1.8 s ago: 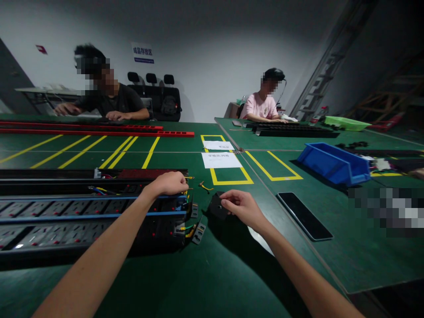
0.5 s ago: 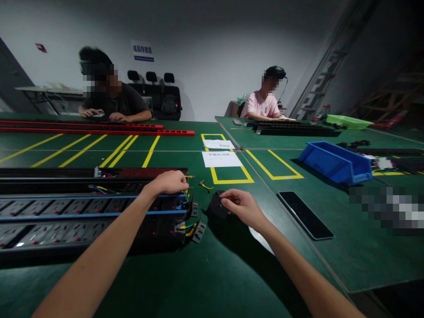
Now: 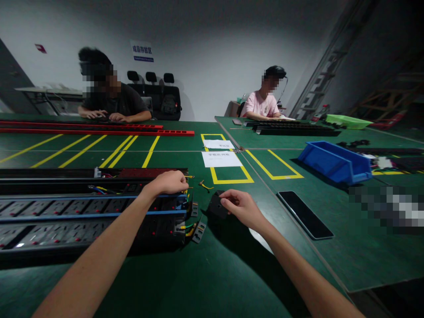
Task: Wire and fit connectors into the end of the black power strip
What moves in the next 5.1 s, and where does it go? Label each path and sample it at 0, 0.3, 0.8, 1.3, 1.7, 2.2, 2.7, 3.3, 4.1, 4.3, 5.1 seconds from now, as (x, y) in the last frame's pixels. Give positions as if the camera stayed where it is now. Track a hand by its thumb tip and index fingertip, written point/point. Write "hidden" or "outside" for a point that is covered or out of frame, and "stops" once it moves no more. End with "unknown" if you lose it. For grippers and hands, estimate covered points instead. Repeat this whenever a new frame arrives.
right hand: (221, 201)/(218, 200) (222, 201)/(218, 200) (222, 201)/(218, 200) (221, 201)/(218, 200) (222, 201)/(218, 201) (222, 201)/(218, 201) (222, 200)/(219, 202) (197, 186)/(196, 188) (190, 180)/(189, 190) (199, 180)/(196, 184) (197, 207)/(189, 201)

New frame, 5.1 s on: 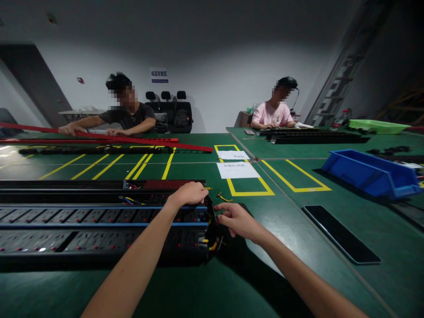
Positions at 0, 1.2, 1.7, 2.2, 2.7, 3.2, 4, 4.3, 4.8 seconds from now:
right hand: (219, 219)/(210, 212) (218, 216)/(219, 223) (218, 220)/(215, 217) (218, 220)/(215, 218) (217, 219)/(215, 218) (216, 219)/(215, 218) (227, 204)/(224, 206) (247, 200)/(242, 199) (239, 202)/(240, 204)

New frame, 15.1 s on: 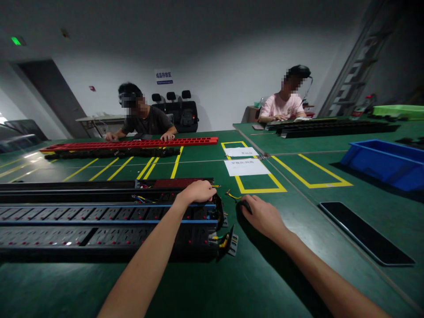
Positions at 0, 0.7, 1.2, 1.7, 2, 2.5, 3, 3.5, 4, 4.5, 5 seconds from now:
black plastic end cap: (246, 207) (246, 207) (246, 207) (246, 207) (246, 207) (246, 207) (246, 207) (246, 207) (246, 207) (246, 207) (246, 190)
short yellow-green wire: (233, 197) (233, 197) (229, 195) (220, 191) (217, 187) (215, 186) (216, 186) (216, 188) (222, 192) stops
right hand: (244, 206)/(243, 204) (247, 201)/(244, 198) (233, 195)/(231, 188) (225, 193)/(222, 190) (227, 188)/(223, 190) (220, 190)/(217, 189) (220, 188)/(216, 186) (221, 185)/(220, 189) (233, 188)/(235, 188) (243, 207)/(246, 206) (241, 186)/(246, 191)

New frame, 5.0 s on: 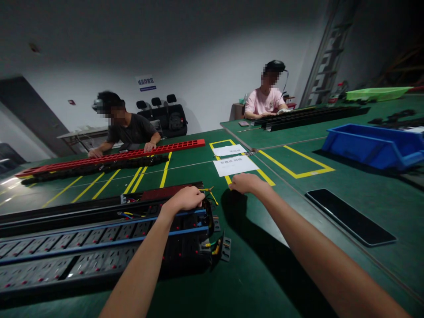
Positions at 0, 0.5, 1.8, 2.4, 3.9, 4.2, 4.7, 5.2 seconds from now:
black plastic end cap: (235, 192) (228, 191) (215, 184) (213, 186) (212, 191) stops
right hand: (231, 187)/(237, 191) (230, 188)/(237, 193) (218, 188)/(210, 182) (211, 192)/(210, 184) (211, 193)/(210, 192) stops

